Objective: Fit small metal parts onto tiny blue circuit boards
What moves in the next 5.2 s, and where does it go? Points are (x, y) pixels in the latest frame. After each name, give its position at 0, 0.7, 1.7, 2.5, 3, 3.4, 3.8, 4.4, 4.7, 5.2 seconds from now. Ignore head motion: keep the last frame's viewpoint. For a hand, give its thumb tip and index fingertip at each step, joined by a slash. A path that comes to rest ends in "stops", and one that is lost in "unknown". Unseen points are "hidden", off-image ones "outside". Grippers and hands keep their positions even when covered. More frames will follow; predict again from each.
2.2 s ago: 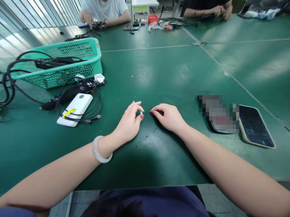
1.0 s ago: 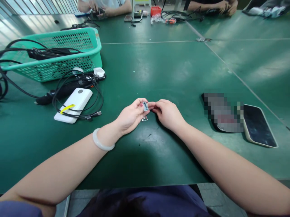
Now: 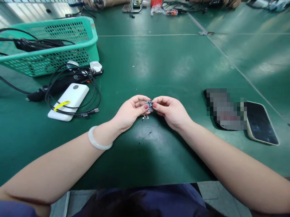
tiny blue circuit board: (149, 106) (148, 105) (141, 102) (146, 106) (147, 105) (143, 101) (146, 106) stops
tiny silver metal piece: (143, 118) (143, 118) (144, 117) (147, 104) hidden hidden hidden hidden hidden hidden
left hand: (153, 105)/(150, 101) (153, 110)/(150, 100) (145, 103)/(144, 95) (151, 105)/(146, 104) (148, 102)/(145, 102) (141, 100)/(140, 99) (148, 106)/(145, 104) (149, 106)/(146, 100) stops
right hand: (150, 106)/(152, 104) (150, 104)/(150, 103) (146, 115)/(145, 115) (150, 105)/(148, 105) (155, 102)/(150, 103) (150, 115)/(149, 116) (153, 106)/(150, 106) (152, 105)/(146, 104) (152, 105)/(146, 104) (156, 103)/(150, 104)

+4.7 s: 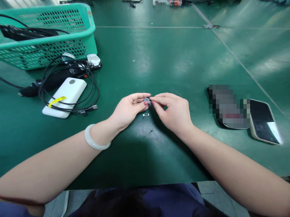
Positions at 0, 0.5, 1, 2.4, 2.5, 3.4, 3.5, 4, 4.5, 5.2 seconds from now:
tiny blue circuit board: (147, 101) (147, 101) (149, 102) (145, 96) (146, 98) (150, 105) (149, 106) (147, 102) (145, 99) (148, 103)
small rectangular metal plate: (146, 115) (146, 115) (146, 115) (146, 115) (146, 115) (146, 115) (146, 115) (146, 115) (145, 115) (149, 102)
left hand: (151, 102)/(150, 96) (149, 101)/(149, 95) (152, 105)/(149, 99) (145, 98)/(143, 93) (147, 101)/(144, 94) (153, 102)/(152, 102) (152, 101)/(151, 101) (149, 99)/(147, 98) (145, 97)/(144, 95) (152, 106)/(149, 100)
right hand: (153, 101)/(147, 101) (157, 100)/(152, 101) (158, 102)/(156, 105) (145, 117)/(143, 117) (146, 115)/(144, 119) (151, 108)/(153, 108) (150, 107)/(152, 107) (153, 102)/(148, 101) (147, 114)/(146, 116) (154, 102)/(153, 105)

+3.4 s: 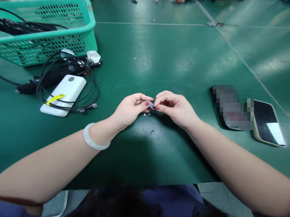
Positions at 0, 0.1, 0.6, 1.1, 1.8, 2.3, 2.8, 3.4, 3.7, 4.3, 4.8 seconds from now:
tiny blue circuit board: (151, 105) (150, 105) (148, 101) (146, 98) (149, 102) (150, 104) (149, 104) (151, 104) (150, 102) (144, 100) (74, 121)
small rectangular metal plate: (147, 114) (147, 114) (147, 114) (146, 114) (150, 102) (150, 104) (150, 104) (151, 104) (151, 102) (144, 99) hidden
left hand: (154, 101)/(153, 102) (153, 100)/(152, 101) (150, 99)/(149, 98) (146, 96)/(145, 94) (154, 106)/(150, 99) (154, 107)/(151, 100) (154, 108)/(151, 100) (153, 107)/(150, 100) (152, 106)/(149, 97) (147, 99)/(144, 94) (75, 122)/(71, 115)
right hand: (153, 108)/(154, 108) (152, 106)/(153, 107) (155, 102)/(150, 101) (148, 113)/(147, 116) (155, 101)/(154, 104) (155, 102)/(154, 104) (155, 103)/(153, 104) (159, 101)/(155, 100) (155, 105)/(152, 100) (150, 102)/(149, 98) (161, 96)/(158, 95)

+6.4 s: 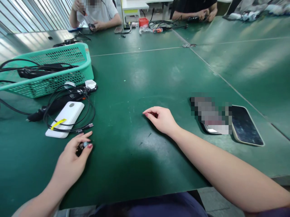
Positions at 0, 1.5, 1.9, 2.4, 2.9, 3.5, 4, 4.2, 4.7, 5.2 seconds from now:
tiny blue circuit board: (84, 145) (136, 115) (138, 116) (133, 112) (138, 113) (140, 117) stops
left hand: (96, 141)/(94, 140) (140, 117)/(140, 110) (143, 120)/(142, 111) (128, 108)/(134, 106) (131, 110)/(140, 107) (143, 120)/(144, 109) (144, 122)/(145, 111) (144, 123)/(145, 112) (145, 122)/(143, 109) (145, 122)/(142, 107)
right hand: (146, 114)/(143, 115) (143, 114)/(145, 115) (142, 115)/(140, 114) (138, 123)/(133, 121) (138, 122)/(135, 125) (144, 115)/(145, 113) (142, 116)/(143, 115) stops

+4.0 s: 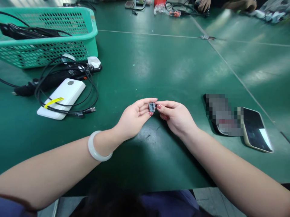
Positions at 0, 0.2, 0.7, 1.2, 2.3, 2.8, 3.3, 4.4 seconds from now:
tiny blue circuit board: (152, 107) (152, 108) (151, 107) (152, 108) (137, 98) (138, 99) (140, 100) (148, 108)
left hand: (155, 113)/(157, 101) (156, 114)/(157, 102) (157, 113)/(155, 98) (157, 113)/(154, 95) (138, 98)/(139, 92) (140, 98)/(141, 93) (142, 98)/(140, 94) (154, 106)/(151, 102)
right hand: (155, 106)/(155, 105) (154, 105)/(156, 106) (154, 105)/(154, 106) (153, 105)/(154, 106) (149, 108)/(145, 107) (147, 108)/(147, 110) (157, 106)/(155, 109) (155, 107)/(152, 108)

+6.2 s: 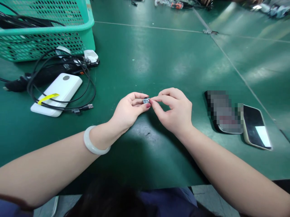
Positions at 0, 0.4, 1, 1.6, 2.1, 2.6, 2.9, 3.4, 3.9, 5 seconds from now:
tiny blue circuit board: (146, 101) (139, 94) (145, 99) (147, 102) (148, 103) (144, 99) (145, 99) (146, 99) (148, 102) (150, 107)
small rectangular metal plate: hidden hidden hidden hidden hidden (155, 104) (157, 105) (158, 106) (160, 107) (150, 107)
left hand: (153, 104)/(147, 98) (141, 93)/(139, 91) (152, 103)/(143, 98) (154, 109)/(144, 102) (156, 107)/(146, 101) (149, 101)/(143, 96) (150, 102)/(143, 97) (151, 102)/(144, 97) (154, 106)/(146, 99) (156, 112)/(150, 104)
right hand: (153, 100)/(150, 103) (145, 109)/(145, 107) (153, 101)/(153, 104) (155, 101)/(154, 105) (155, 100)/(154, 104) (158, 103)/(157, 102) (161, 102)/(158, 107) (168, 105)/(159, 109) (166, 105)/(162, 108) (159, 102)/(155, 107)

